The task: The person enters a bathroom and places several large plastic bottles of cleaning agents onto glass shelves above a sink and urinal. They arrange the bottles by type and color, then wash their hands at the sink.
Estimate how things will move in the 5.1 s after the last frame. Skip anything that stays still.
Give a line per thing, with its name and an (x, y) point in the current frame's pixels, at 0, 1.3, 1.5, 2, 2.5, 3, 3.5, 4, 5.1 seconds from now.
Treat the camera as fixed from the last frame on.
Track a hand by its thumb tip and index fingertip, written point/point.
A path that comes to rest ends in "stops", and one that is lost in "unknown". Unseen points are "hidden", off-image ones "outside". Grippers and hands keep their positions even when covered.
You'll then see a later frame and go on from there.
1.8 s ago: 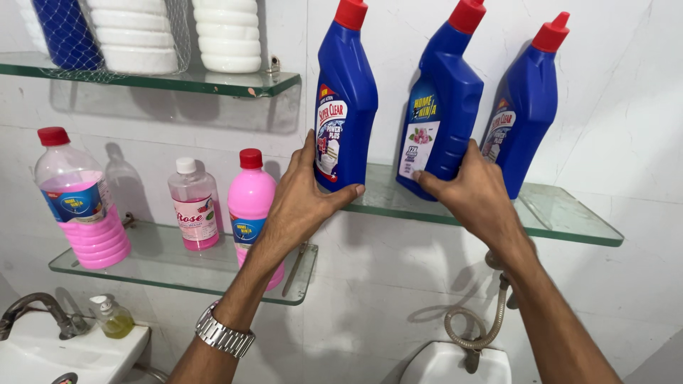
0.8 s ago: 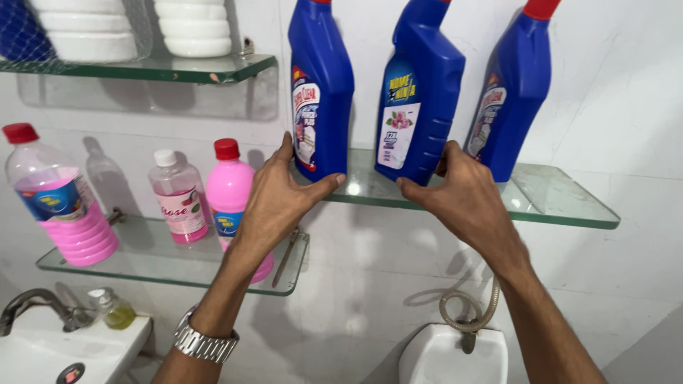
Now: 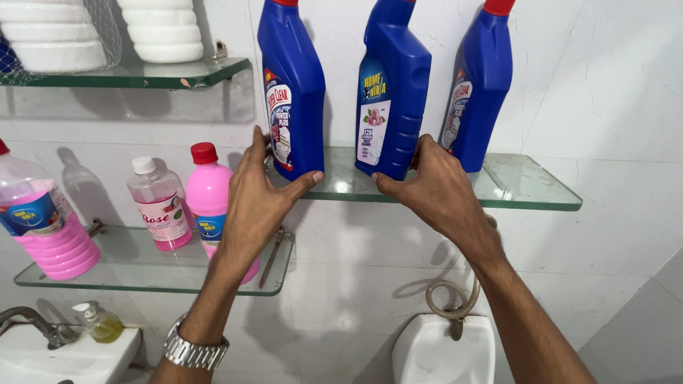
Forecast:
blue Super Clear bottle with red cap: (477, 87) (507, 97) (506, 98) (504, 96) (502, 97) (495, 103) stops
left hand: (320, 177)/(254, 130) (415, 185)/(353, 116) (417, 187)/(356, 119) (418, 185)/(354, 114) (420, 187)/(344, 103) (319, 175)/(268, 126) (316, 177)/(276, 133) (321, 184)/(269, 137) (410, 175)/(341, 119)
right hand: (377, 182)/(407, 161) (486, 188)/(515, 163) (484, 189)/(513, 167) (486, 188)/(515, 168) (484, 187)/(524, 165) (402, 189)/(440, 145) (377, 181)/(409, 160) (381, 183)/(410, 168) (470, 176)/(513, 155)

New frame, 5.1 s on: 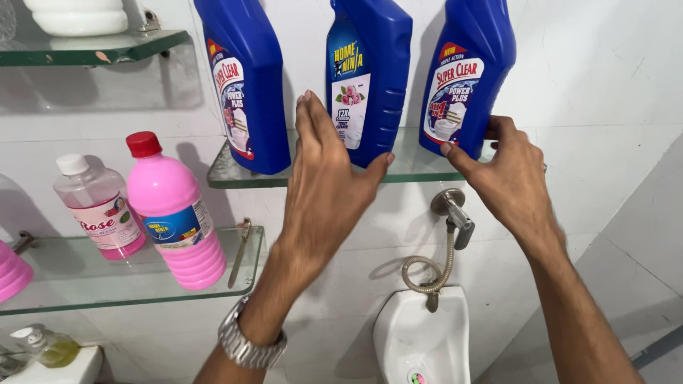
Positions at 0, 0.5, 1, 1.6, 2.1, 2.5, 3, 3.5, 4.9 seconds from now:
blue Super Clear bottle with red cap: (245, 77) (245, 77) (245, 77) (248, 73) (259, 144) stops
blue Home Ninja bottle with red cap: (367, 75) (366, 73) (366, 75) (366, 77) (347, 153) stops
left hand: (386, 156)/(305, 96) (387, 165)/(315, 110) (356, 188)/(312, 135) (285, 162)/(226, 132) (343, 286)/(327, 257) (415, 306)/(403, 284) (402, 298)/(391, 278) (403, 295)/(391, 276) (126, 358)/(61, 320)
right hand: (446, 152)/(486, 129) (454, 158)/(487, 138) (463, 157)/(517, 118) (361, 168)/(402, 139) (447, 277)/(462, 263) (454, 240)/(474, 244) (468, 234)/(477, 228) (456, 225)/(458, 239) outside/(150, 318)

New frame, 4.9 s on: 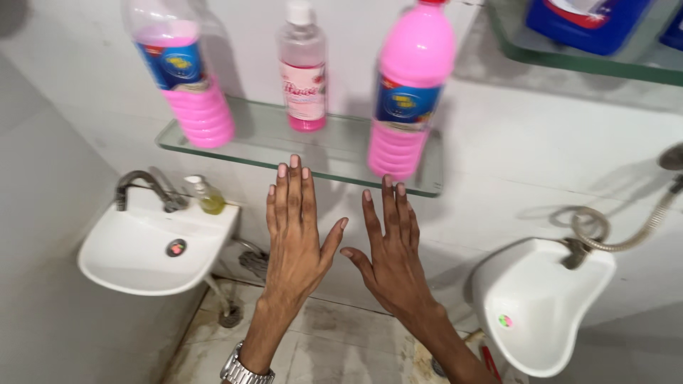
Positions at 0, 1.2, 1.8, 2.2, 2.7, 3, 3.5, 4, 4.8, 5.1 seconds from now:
small metal faucet handle: (179, 202) hidden (169, 204) (172, 211) (173, 213) (172, 213) (169, 205) (174, 204) (169, 201) (169, 201)
left hand: (346, 222)/(305, 172) (111, 181)/(65, 151) (102, 229)/(89, 215) (95, 233)/(88, 222) (92, 234)/(87, 225) (89, 231)/(85, 221) (82, 223)/(78, 212) (85, 221)/(80, 209) (126, 226)/(101, 206) (106, 246)/(71, 230)
right hand: (341, 250)/(367, 193) (136, 194)/(138, 169) (167, 197)/(168, 201) (170, 227)/(165, 226) (172, 234)/(174, 217) (175, 228)/(174, 216) (166, 205)/(174, 205) (175, 207)/(178, 204) (148, 222)/(158, 194) (115, 244)/(117, 213)

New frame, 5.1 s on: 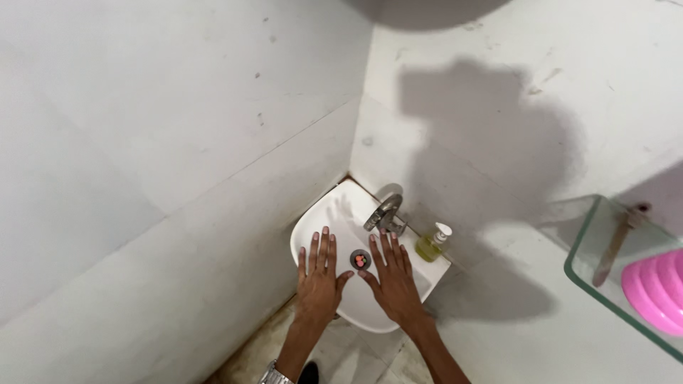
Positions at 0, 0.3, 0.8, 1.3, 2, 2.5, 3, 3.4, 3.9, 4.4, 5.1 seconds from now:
left hand: (353, 270)/(329, 235) (310, 293)/(273, 263) (210, 377)/(154, 362) outside outside outside outside outside outside outside outside
right hand: (360, 272)/(372, 236) (312, 299)/(315, 254) (216, 377)/(207, 329) outside outside outside outside outside outside outside outside

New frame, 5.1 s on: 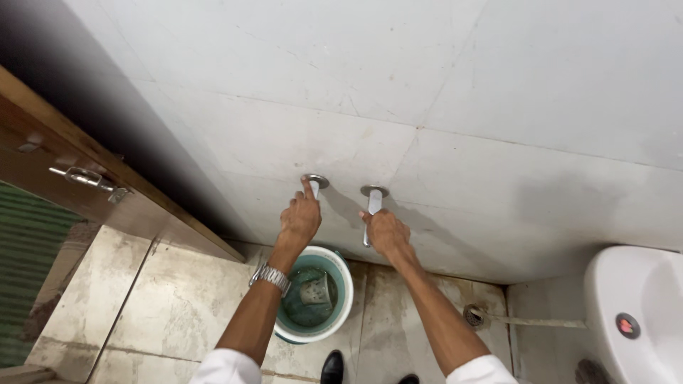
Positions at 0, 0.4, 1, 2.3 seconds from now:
chrome wall tap handle: (314, 188) (311, 192) (307, 201) hidden
left hand: (315, 208)/(300, 179) (349, 215)/(325, 176) (457, 260)/(438, 209) outside
right hand: (361, 212)/(377, 225) (349, 221)/(364, 185) (460, 263)/(486, 230) outside

